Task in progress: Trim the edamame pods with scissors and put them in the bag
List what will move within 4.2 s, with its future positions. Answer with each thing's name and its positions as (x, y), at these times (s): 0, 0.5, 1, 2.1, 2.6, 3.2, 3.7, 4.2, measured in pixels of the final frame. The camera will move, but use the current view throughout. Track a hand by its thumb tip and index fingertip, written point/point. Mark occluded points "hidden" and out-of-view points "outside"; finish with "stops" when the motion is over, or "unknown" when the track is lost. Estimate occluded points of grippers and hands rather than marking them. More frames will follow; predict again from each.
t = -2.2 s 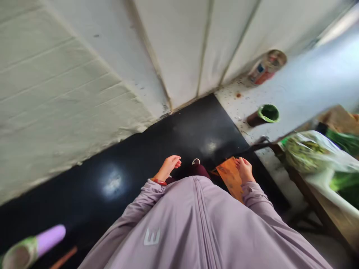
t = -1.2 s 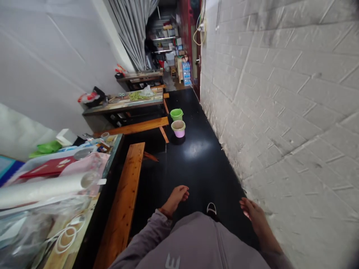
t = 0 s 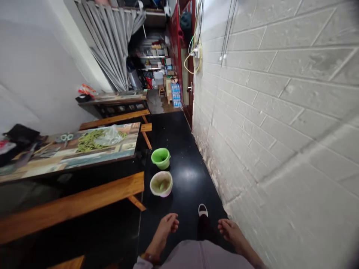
left hand: (178, 213)/(177, 217) (182, 146)/(182, 151) (174, 112)/(174, 112) (127, 112)/(130, 114) (120, 123)/(122, 124) (105, 132)/(107, 136) (100, 126)/(103, 126) (108, 126)/(110, 127)
right hand: (219, 221)/(218, 223) (193, 138)/(193, 142) (182, 108)/(182, 112) (129, 100)/(133, 102) (107, 109)/(111, 112) (99, 131)/(98, 135) (110, 134)/(108, 138) (98, 136)/(99, 137)

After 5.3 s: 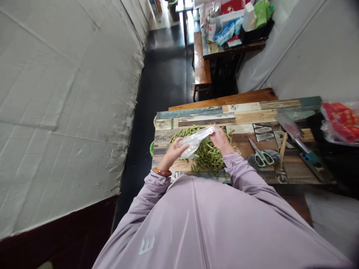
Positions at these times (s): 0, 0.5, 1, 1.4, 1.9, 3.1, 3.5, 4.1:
clear plastic bag: (196, 140) (206, 137) (202, 135) (199, 130) (203, 132) (209, 134) (244, 142) (232, 144)
pile of edamame pods: (206, 151) (206, 151) (206, 151) (206, 151) (206, 151) (206, 151) (199, 143) (211, 135)
left hand: (189, 146)/(186, 143) (189, 144)/(192, 144) (195, 143)/(193, 140) (185, 139)/(185, 142) (198, 139)/(197, 143) (200, 140)/(202, 145) (172, 145)/(166, 140) (203, 143)/(199, 135)

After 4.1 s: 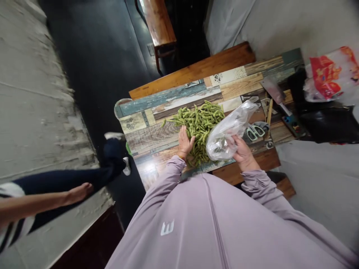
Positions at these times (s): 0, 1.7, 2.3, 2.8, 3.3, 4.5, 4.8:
clear plastic bag: (229, 132) (197, 150) (185, 157) (175, 154) (166, 164) (168, 149) (168, 146)
pile of edamame pods: (202, 127) (212, 126) stops
left hand: (194, 137)/(186, 128) (171, 146)/(169, 142) (182, 159)/(184, 154) unknown
right hand: (231, 136)/(231, 135) (204, 148)/(200, 144) (194, 152)/(192, 148) (199, 151)/(197, 145) (183, 177)/(177, 174) (186, 155)/(182, 153) (231, 142)/(226, 139)

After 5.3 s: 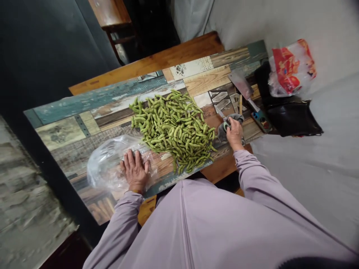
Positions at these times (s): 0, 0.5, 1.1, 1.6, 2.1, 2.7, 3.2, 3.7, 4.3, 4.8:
clear plastic bag: (117, 163) (116, 165) (119, 170) (130, 182) (142, 211) stops
scissors with mint-green handles: (227, 121) (233, 119) (224, 119) (221, 116) (217, 149) (199, 145) (196, 162) (183, 174) (177, 170) (177, 173)
single green edamame pod: hidden hidden hidden hidden hidden hidden (172, 166) (154, 175) (158, 173) (158, 177)
left hand: (147, 162)/(138, 151) (148, 163)/(139, 152) (149, 164)/(139, 154) (150, 161)/(140, 152) (160, 168)/(160, 164) (168, 172)/(167, 169) (175, 169)/(175, 170) (158, 178)/(157, 175) (164, 176)/(166, 171) (165, 178)/(167, 173)
right hand: (228, 128)/(229, 118) (231, 127)/(235, 116) (221, 127)/(226, 118) (216, 125)/(224, 115) (211, 159)/(216, 146) (201, 150)/(200, 141) (195, 170)/(195, 159) (182, 182)/(178, 168) (181, 174)/(177, 168) (179, 176)/(175, 171)

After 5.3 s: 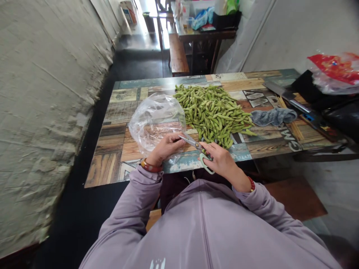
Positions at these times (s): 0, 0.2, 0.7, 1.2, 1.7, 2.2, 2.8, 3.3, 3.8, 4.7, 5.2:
scissors with mint-green handles: (199, 148) (199, 148) (196, 145) (199, 147) (211, 136) (204, 149) (201, 146) (200, 146) (221, 136) (205, 130) (197, 126)
single green edamame pod: (180, 139) (180, 138) (180, 138) (185, 137) (176, 131) (182, 127) (191, 132) (194, 131) (170, 130) (165, 137) (165, 137)
single green edamame pod: hidden hidden hidden hidden hidden hidden hidden hidden hidden (203, 149) (190, 142)
left hand: (188, 141)/(190, 144) (188, 142)/(190, 144) (188, 141)/(190, 142) (189, 141)/(191, 142) (177, 133)/(178, 133) (172, 127)/(167, 129) (182, 135)/(178, 138) (185, 135)/(180, 138) (164, 134)/(163, 135) (204, 154)/(200, 146) (191, 146)/(192, 145)
right hand: (203, 156)/(198, 144) (204, 157)/(198, 144) (200, 154)/(196, 140) (203, 154)/(199, 141) (208, 145)/(209, 132) (200, 156)/(200, 141) (196, 152)/(197, 140) (196, 152)/(196, 140) (215, 140)/(214, 132) unknown

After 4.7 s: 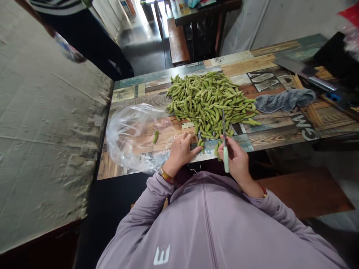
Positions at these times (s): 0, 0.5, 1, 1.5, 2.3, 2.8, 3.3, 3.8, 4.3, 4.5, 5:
scissors with mint-green handles: (200, 123) (191, 120) (200, 140) (195, 142) (202, 138) (195, 141) (194, 141) (209, 131) (207, 133) (206, 132) (200, 137)
single green edamame pod: (200, 143) (187, 137) (179, 132) (177, 136) (180, 136) (171, 135) (173, 136) hidden hidden hidden hidden
single green edamame pod: hidden hidden hidden hidden hidden hidden hidden hidden (189, 132) (180, 133) (178, 134)
left hand: (201, 147)/(196, 139) (188, 140)/(188, 139) (182, 136)/(183, 132) (183, 138)/(187, 140) (182, 137)/(183, 136) (176, 135)/(173, 135) (177, 136)/(176, 135) (175, 132)/(177, 131) (191, 138)/(190, 137) (188, 135)/(186, 135) (187, 134)/(190, 135)

